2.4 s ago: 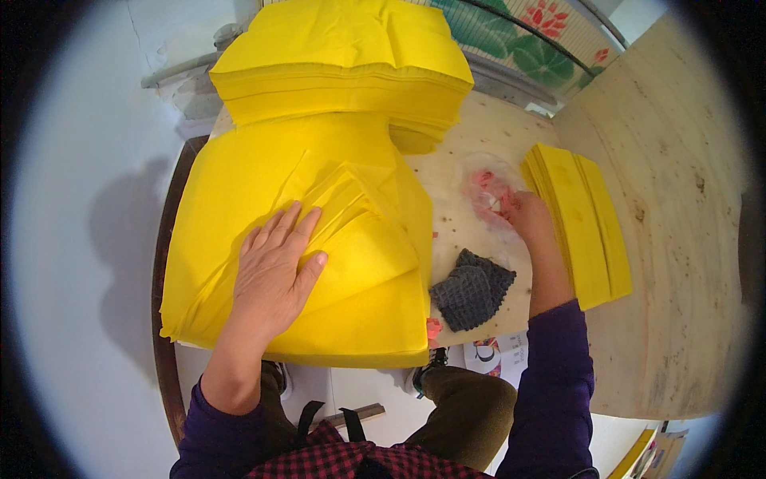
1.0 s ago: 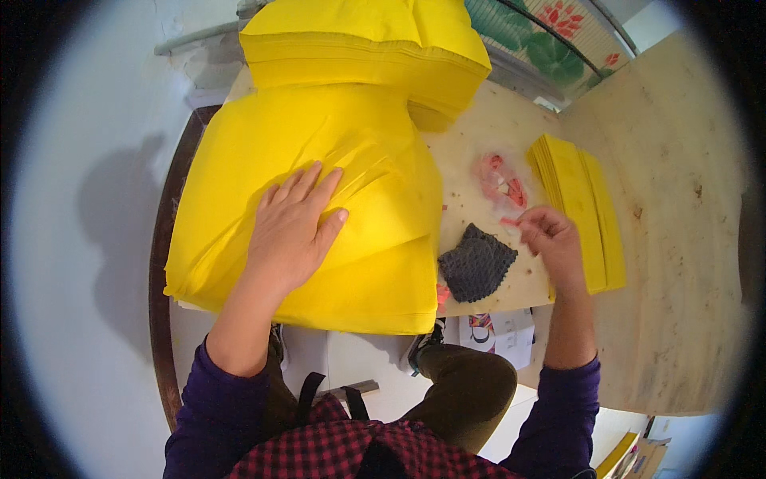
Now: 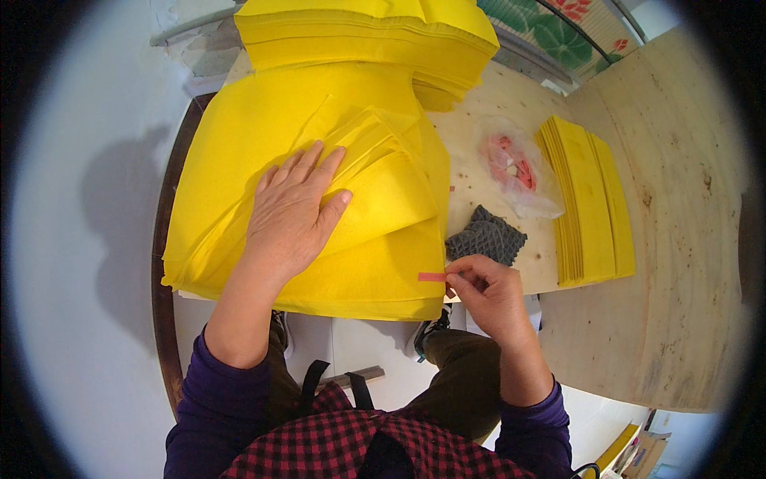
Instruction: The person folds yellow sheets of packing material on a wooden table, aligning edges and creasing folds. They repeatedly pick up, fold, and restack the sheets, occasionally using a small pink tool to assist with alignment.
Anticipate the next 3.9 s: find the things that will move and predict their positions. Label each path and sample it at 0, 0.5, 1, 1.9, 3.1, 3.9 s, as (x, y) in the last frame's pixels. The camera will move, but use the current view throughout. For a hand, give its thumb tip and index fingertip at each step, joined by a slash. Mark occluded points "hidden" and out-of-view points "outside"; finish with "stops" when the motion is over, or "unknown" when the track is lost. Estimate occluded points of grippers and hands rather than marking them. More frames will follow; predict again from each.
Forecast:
dark grey knitted cloth: (486, 239) (486, 239) (486, 239) (478, 246) (479, 254) (490, 251)
right hand: (449, 277)/(449, 274) (474, 269)/(474, 271) outside (479, 243)/(482, 226) (482, 247)/(495, 232) (515, 237)/(516, 237)

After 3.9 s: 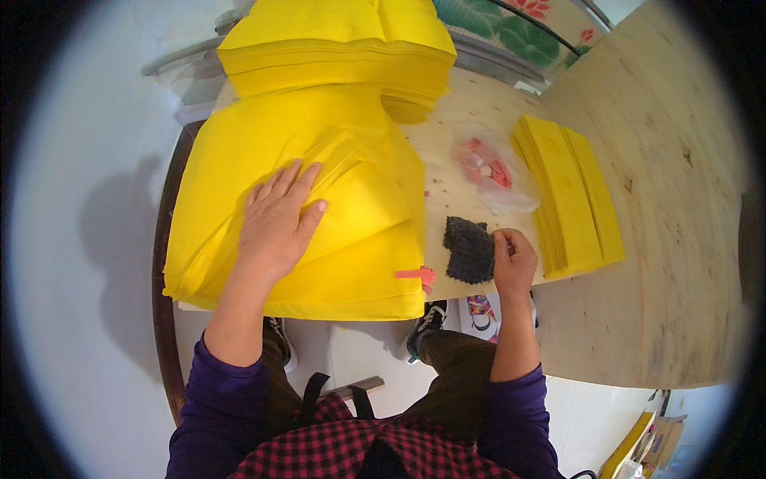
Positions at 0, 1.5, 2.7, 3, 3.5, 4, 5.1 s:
dark grey knitted cloth: (469, 250) (476, 252) (476, 252) (476, 252) (464, 249) (411, 220) (411, 220)
left hand: (319, 204)/(311, 166) (311, 203)/(302, 166) (338, 213)/(322, 172) (332, 212)/(315, 173) (331, 208)/(315, 175) (329, 202)/(316, 174) (325, 199)/(319, 167)
right hand: (493, 234)/(495, 235) (444, 212)/(448, 203) (380, 198)/(392, 157) (460, 166)/(449, 169) (463, 243)/(475, 231) (449, 201)/(453, 192) (379, 189)/(398, 144)

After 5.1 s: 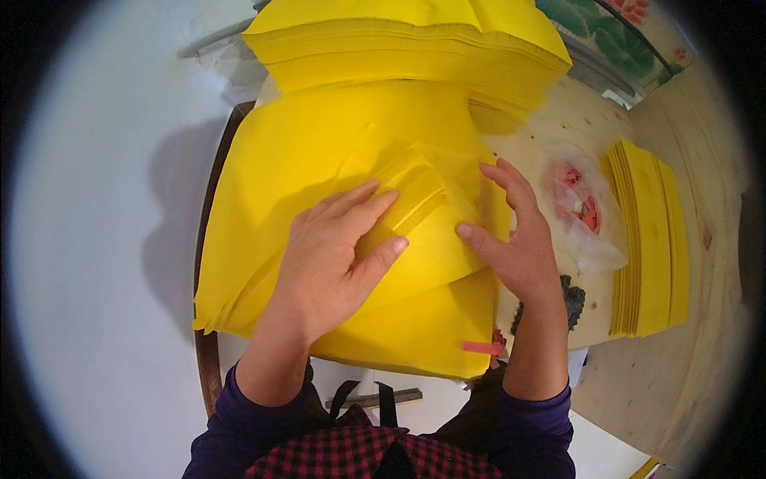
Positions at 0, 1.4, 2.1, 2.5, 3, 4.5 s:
right hand: (459, 230)/(488, 171) (483, 268)/(499, 174) (463, 280)/(484, 180) (470, 246)/(484, 185) (463, 266)/(462, 251) (458, 274)/(479, 184)

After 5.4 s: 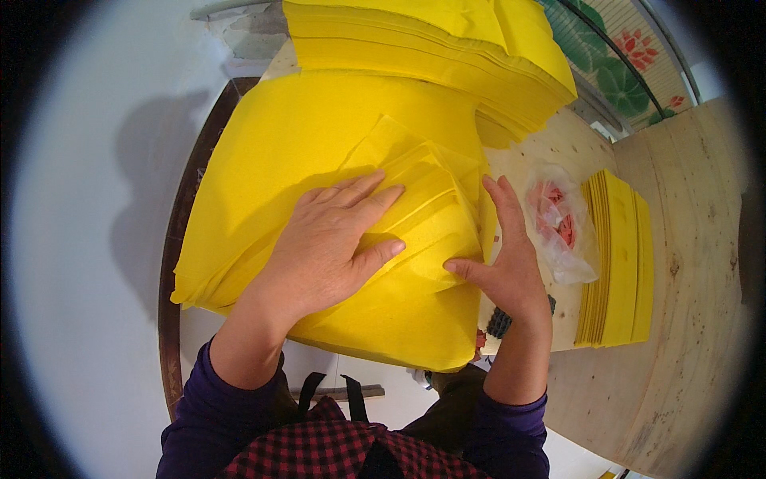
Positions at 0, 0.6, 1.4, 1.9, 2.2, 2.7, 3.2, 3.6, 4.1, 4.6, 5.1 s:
left hand: (397, 245)/(390, 188) (395, 245)/(390, 189) (391, 241)/(390, 186) stops
right hand: (453, 269)/(488, 182) (454, 239)/(484, 182) (456, 280)/(482, 192) (452, 256)/(483, 186) (451, 258)/(483, 184) (452, 256)/(452, 218) (457, 272)/(456, 262) (452, 256)/(455, 225) (454, 253)/(467, 216) (443, 254)/(484, 185) (453, 256)/(472, 204)

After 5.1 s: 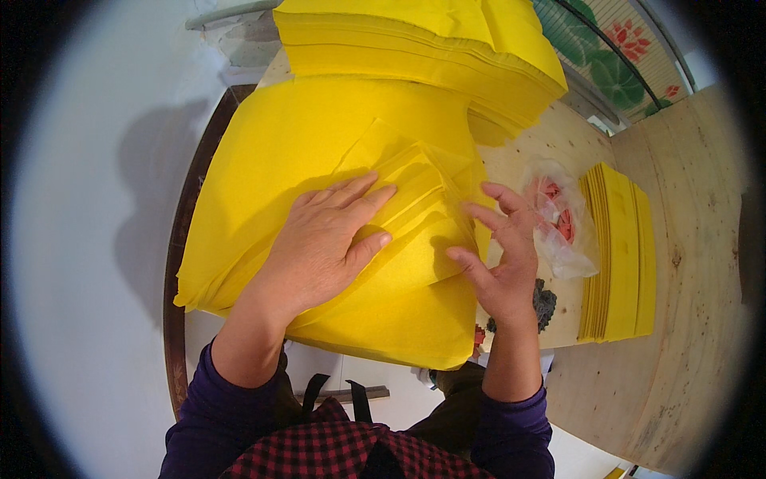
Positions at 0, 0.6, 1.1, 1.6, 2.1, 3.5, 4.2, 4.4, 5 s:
right hand: (449, 254)/(465, 202) (460, 256)/(460, 245) (456, 269)/(464, 259) (469, 268)/(479, 247) (448, 244)/(477, 191) (438, 238)/(474, 187) (447, 243)/(474, 188) (443, 250)/(470, 190) (454, 233)/(482, 179)

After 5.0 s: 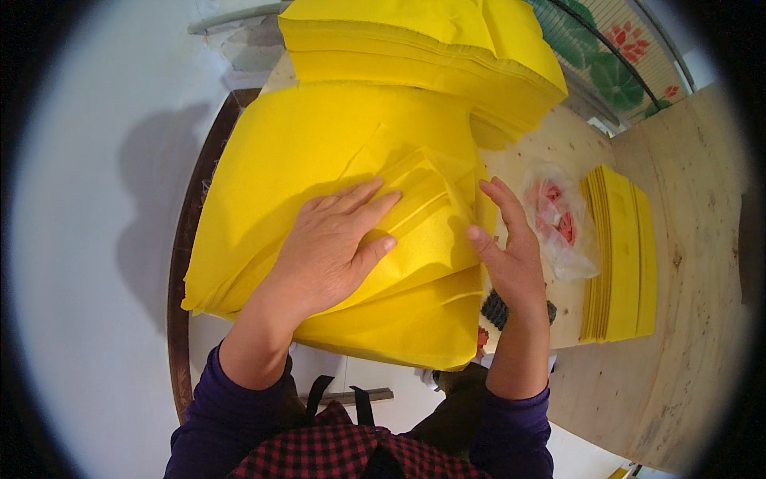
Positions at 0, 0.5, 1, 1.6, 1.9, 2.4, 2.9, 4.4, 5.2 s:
right hand: (458, 237)/(485, 184) (450, 275)/(474, 192) (435, 266)/(476, 184) (449, 246)/(479, 182) (454, 272)/(476, 191) (445, 254)/(477, 183) (446, 244)/(479, 184) (457, 275)/(480, 192) (443, 261)/(475, 186)

